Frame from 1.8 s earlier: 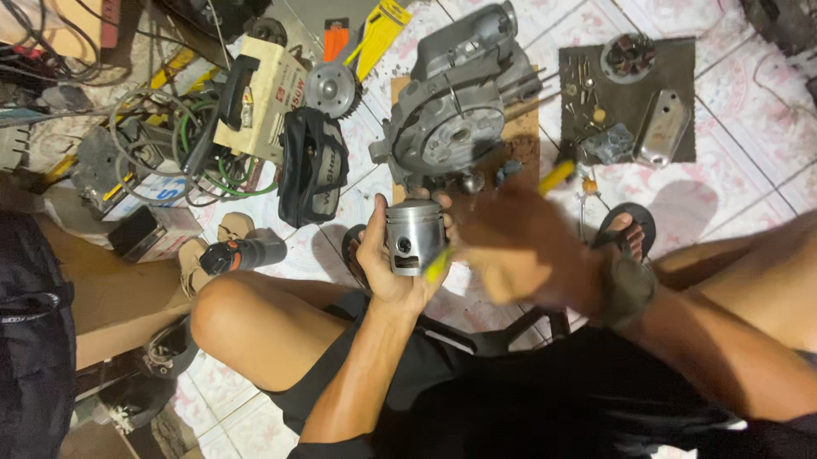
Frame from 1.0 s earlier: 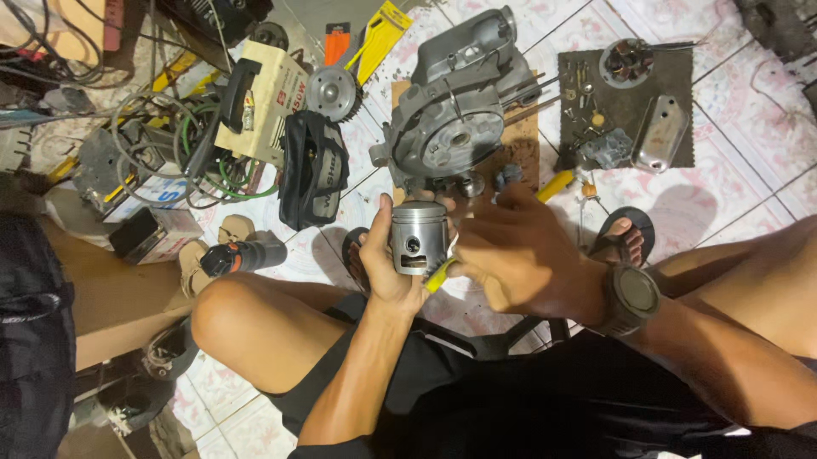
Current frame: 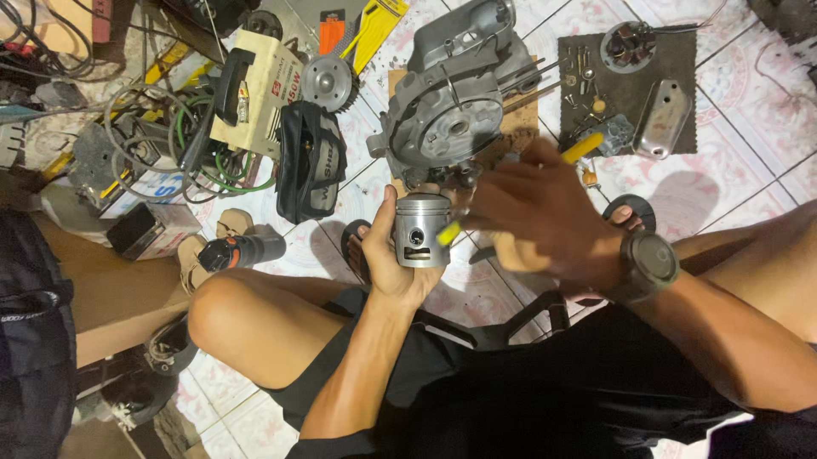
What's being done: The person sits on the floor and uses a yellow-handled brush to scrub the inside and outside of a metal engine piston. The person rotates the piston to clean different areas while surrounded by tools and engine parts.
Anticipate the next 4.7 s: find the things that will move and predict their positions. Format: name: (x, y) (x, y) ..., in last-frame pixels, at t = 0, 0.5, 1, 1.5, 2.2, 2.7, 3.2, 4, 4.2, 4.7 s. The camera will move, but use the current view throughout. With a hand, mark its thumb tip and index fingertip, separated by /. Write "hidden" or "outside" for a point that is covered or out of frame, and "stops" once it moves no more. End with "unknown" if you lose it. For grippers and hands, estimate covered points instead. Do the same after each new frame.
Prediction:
yellow-handled brush: (452, 232) (442, 263) (443, 262) (469, 210) (475, 196) (466, 212) (450, 227) (447, 238) (431, 263) (424, 256)
left hand: (389, 191)/(434, 187) (395, 190)/(439, 188) (395, 191)/(441, 185) (386, 202)/(436, 185) (396, 204)/(442, 161) (394, 198)/(442, 169) (377, 193)/(432, 186) (368, 202)/(421, 185) (368, 200)/(421, 179) (371, 203)/(416, 186)
right hand: (474, 243)/(474, 230) (471, 264)/(459, 240) (461, 238)/(469, 235) (493, 199)/(510, 205) (498, 187)/(517, 184) (483, 201)/(508, 199) (465, 210)/(501, 218) (463, 238)/(469, 230) (449, 245)/(465, 250) (444, 242)/(451, 239)

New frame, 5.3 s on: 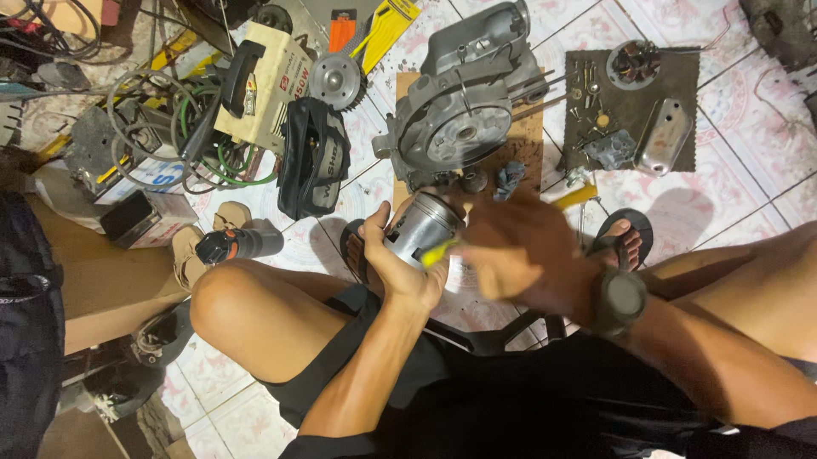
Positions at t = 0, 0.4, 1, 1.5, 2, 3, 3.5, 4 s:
yellow-handled brush: (437, 254) (441, 240) (434, 252) (436, 239) (432, 232) (434, 219) stops
left hand: (383, 205)/(421, 201) (385, 208)/(419, 204) (382, 210)/(418, 199) (375, 206)/(417, 188) (371, 206)/(411, 187) stops
right hand: (454, 239)/(472, 245) (453, 230)/(475, 232) (454, 242)/(467, 246) (459, 250)/(467, 250) (451, 247)/(458, 245) (446, 266)/(459, 269) (465, 257)/(474, 259) (441, 271)/(458, 280)

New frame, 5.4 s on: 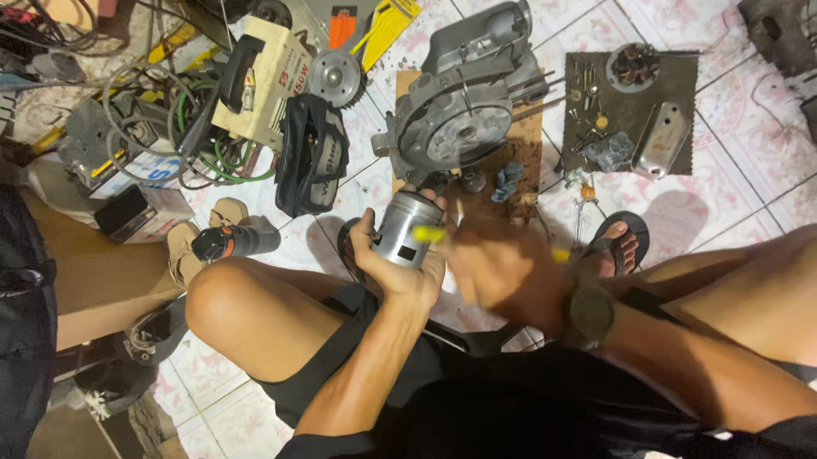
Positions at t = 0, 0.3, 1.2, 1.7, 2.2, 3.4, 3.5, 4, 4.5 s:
yellow-handled brush: (430, 235) (426, 249) (428, 247) (421, 254) (422, 249) (431, 235) (434, 225) (437, 222) (427, 239)
right hand: (445, 266)/(462, 272) (439, 269)/(455, 275) (443, 272)/(456, 276) (438, 268)/(449, 267) (451, 266)/(459, 261) (442, 253)/(451, 250) (443, 242)/(454, 240) (452, 240)/(461, 238) (455, 265)/(470, 258)

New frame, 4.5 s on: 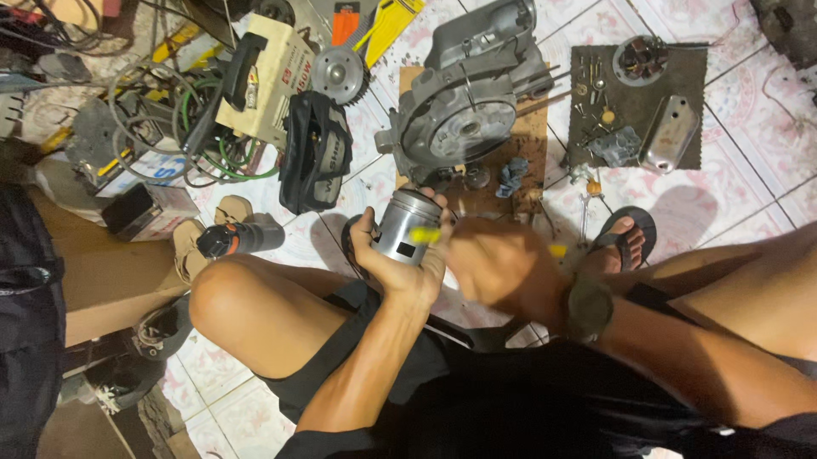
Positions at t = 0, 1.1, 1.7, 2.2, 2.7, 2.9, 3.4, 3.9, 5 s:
yellow-handled brush: (428, 236) (427, 246) (434, 228) (424, 248) (424, 254) (428, 240) (435, 224) (436, 214) (429, 238)
right hand: (456, 262)/(471, 255) (447, 252)/(463, 257) (454, 253)/(468, 252) (442, 263)/(458, 270) (435, 270)/(452, 267) (443, 268)/(456, 274) (441, 274)/(461, 274) (497, 245)/(492, 247) (434, 237)/(451, 248)

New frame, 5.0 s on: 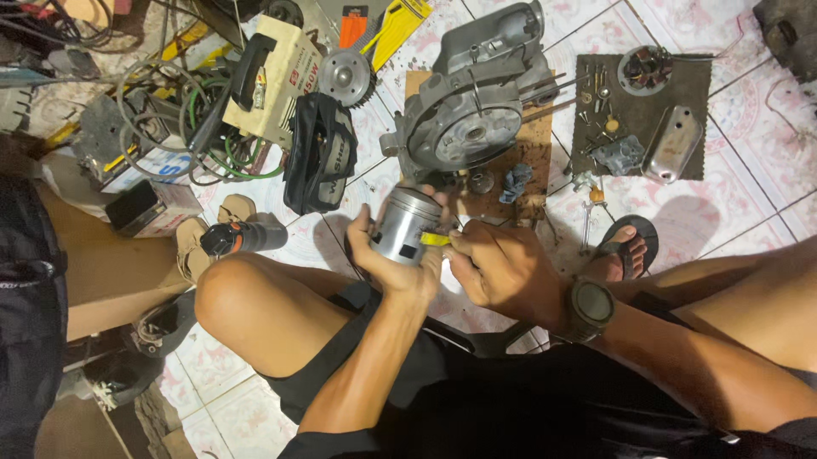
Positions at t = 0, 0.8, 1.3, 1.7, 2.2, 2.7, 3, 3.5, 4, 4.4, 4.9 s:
metal engine piston: (407, 226) (409, 227) (408, 228) (403, 231) (401, 228) (396, 227) (394, 225) (413, 224) (399, 223) (400, 224) (382, 221)
yellow-handled brush: (435, 240) (435, 245) (426, 246) (425, 256) (423, 250) (433, 249) (436, 243) (411, 242) (435, 251) (420, 241) (428, 239)
left hand: (364, 210)/(410, 185) (363, 211)/(412, 184) (356, 215)/(405, 184) (351, 216)/(401, 185) (349, 215)/(399, 182) (350, 216)/(401, 184) (345, 213)/(394, 182) (366, 205)/(417, 183) (353, 202)/(406, 181) (355, 204)/(407, 185) (336, 201)/(390, 176)
right hand: (441, 239)/(457, 250) (449, 248)/(455, 251) (441, 251)/(446, 251) (437, 252)/(447, 257) (436, 247)/(445, 252) (441, 252)/(453, 256) (440, 251)/(449, 253) (428, 261)/(433, 253) (440, 265)/(450, 258) (431, 257)/(442, 254) (435, 250)/(449, 256)

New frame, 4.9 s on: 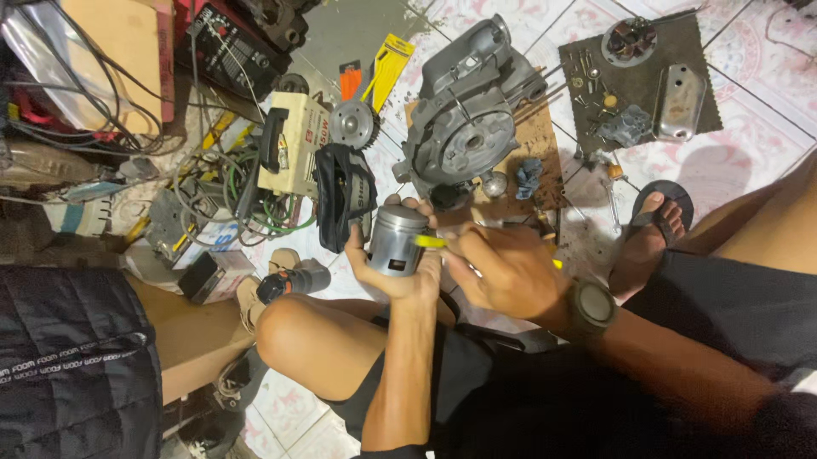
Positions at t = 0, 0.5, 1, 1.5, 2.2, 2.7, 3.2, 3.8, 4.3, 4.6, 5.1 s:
metal engine piston: (397, 240) (405, 236) (408, 241) (407, 247) (396, 230) (420, 235) (412, 236) (411, 236) (411, 238) (417, 237) (409, 238)
yellow-handled brush: (431, 242) (415, 241) (439, 253) (420, 256) (450, 246) (435, 240) (443, 250) (449, 255) (428, 256) (423, 258) (420, 265)
left hand: (353, 231)/(396, 199) (356, 230)/(400, 198) (363, 231)/(407, 202) (357, 232)/(403, 203) (339, 215)/(386, 185) (369, 220)/(414, 194) (374, 220)/(410, 195) (372, 223)/(410, 195) (365, 225)/(406, 197) stops
right hand: (439, 250)/(454, 253) (428, 251)/(440, 252) (446, 259)/(452, 262) (432, 259)/(440, 260) (452, 252)/(460, 240) (444, 247)/(454, 249) (447, 255)/(455, 257) (454, 267)/(461, 264) (439, 262)/(446, 266) (435, 264)/(445, 272) (443, 257)/(448, 267)

